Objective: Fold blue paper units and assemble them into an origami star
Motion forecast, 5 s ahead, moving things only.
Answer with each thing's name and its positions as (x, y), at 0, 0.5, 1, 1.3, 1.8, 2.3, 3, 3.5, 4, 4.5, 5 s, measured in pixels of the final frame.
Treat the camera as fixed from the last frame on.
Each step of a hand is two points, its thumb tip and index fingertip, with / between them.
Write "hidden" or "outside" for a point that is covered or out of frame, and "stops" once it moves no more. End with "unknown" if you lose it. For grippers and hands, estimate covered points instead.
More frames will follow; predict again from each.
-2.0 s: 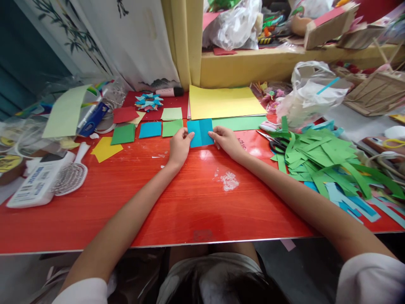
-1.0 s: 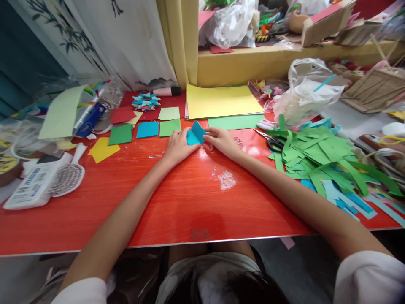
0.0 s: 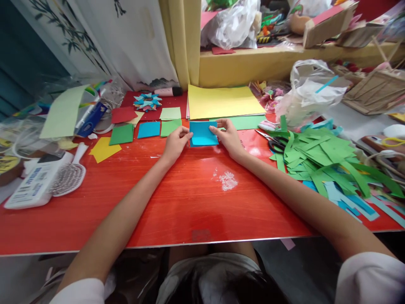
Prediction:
blue paper square (origami unit): hidden (204, 147) (204, 147) (204, 147) (204, 147) (200, 136) (205, 137) (205, 138) (192, 123) (202, 128) (215, 130)
stack of creased blue paper squares: (204, 133) (199, 131) (199, 129) (201, 128) (198, 127) stops
left hand: (193, 134)/(190, 136) (184, 128)/(184, 130) (188, 133)/(188, 135) (188, 132)/(185, 136) (194, 134)/(194, 137) (189, 130)/(189, 128) (194, 129)/(200, 130) (195, 129)/(197, 131) (181, 126)/(179, 124) (187, 131)/(188, 130) (196, 131)/(194, 128)
right hand: (211, 127)/(215, 125) (213, 123)/(213, 128) (209, 128)/(212, 123) (211, 129)/(213, 123) (210, 129)/(212, 127) (209, 130)/(209, 133) (210, 127)/(211, 131) (210, 128)/(210, 130) (209, 128)/(208, 131) (209, 130)/(211, 129) (215, 125)/(219, 130)

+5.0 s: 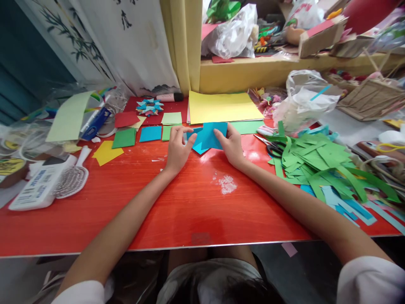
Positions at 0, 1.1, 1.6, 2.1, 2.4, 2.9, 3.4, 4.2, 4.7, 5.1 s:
blue paper square (origami unit): (214, 136) (205, 144) (206, 145) (206, 145) (206, 145) (203, 150) (203, 149) (202, 152) (207, 144) (203, 149)
left hand: (195, 136)/(194, 133) (198, 150)/(204, 146) (199, 150)/(203, 146) (199, 150)/(203, 146) (200, 149)/(203, 145) (198, 140)/(203, 136) (198, 142)/(198, 137) (198, 141)/(195, 143) (199, 144)/(195, 151) (198, 140)/(194, 142)
right hand: (214, 130)/(218, 134) (207, 133)/(204, 139) (207, 135)/(202, 139) (205, 138)/(204, 141) (203, 141)/(203, 141) (200, 145)/(197, 132) (201, 145)/(198, 130) (198, 147)/(195, 133) (204, 138)/(206, 134) (198, 145)/(198, 137)

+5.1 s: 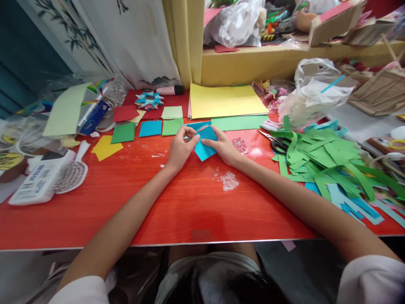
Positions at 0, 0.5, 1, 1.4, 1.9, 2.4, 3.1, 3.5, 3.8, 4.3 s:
blue paper square (origami unit): (205, 144) (205, 145) (204, 147) (203, 146) (204, 145) (204, 144) (204, 147) (203, 142) (203, 129) (204, 121)
left hand: (200, 135)/(196, 137) (198, 136)/(196, 142) (196, 136)/(195, 142) (197, 135)/(196, 141) (197, 134)/(195, 140) (199, 135)/(196, 140) (197, 132)/(194, 142) (195, 129)/(191, 140) (192, 127)/(192, 137) (199, 134)/(197, 138)
right hand: (200, 140)/(200, 132) (205, 134)/(203, 133) (208, 136)/(199, 133) (207, 135)/(199, 131) (207, 134)/(201, 125) (209, 134)/(202, 129) (208, 138)/(198, 135) (209, 128)/(202, 124) (200, 138)/(200, 143) (207, 129)/(205, 130)

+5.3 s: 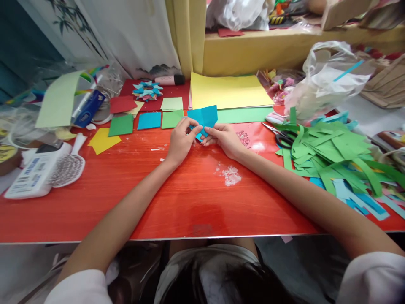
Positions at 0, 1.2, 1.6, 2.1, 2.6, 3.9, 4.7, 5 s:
blue paper square (origami unit): (206, 117) (205, 120) (205, 122) (200, 117) (201, 120) (206, 133) (206, 137) (206, 137)
left hand: (202, 127)/(198, 130) (201, 128)/(197, 130) (202, 129)/(199, 130) (202, 128)/(200, 121) (197, 122)/(189, 112) (201, 134)/(206, 128) (204, 137)/(207, 135) (204, 138)/(207, 135)
right hand: (203, 127)/(210, 134) (199, 133)/(202, 141) (198, 136)/(202, 145) (206, 122)/(209, 132) (211, 121)/(215, 132) (208, 123)/(208, 130) stops

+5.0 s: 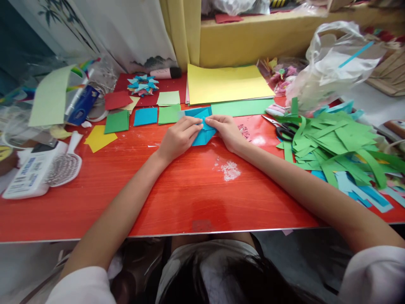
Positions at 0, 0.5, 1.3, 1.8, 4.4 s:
blue paper square (origami unit): (204, 132) (205, 130) (200, 144) (200, 143) (214, 147)
left hand: (201, 132)/(205, 130) (198, 130)/(205, 126) (197, 125)/(199, 121) (197, 125)/(200, 120) unknown
right hand: (204, 118)/(204, 124) (206, 117)/(205, 122) (198, 131)/(199, 133) (197, 131)/(200, 134) (224, 132)/(223, 134)

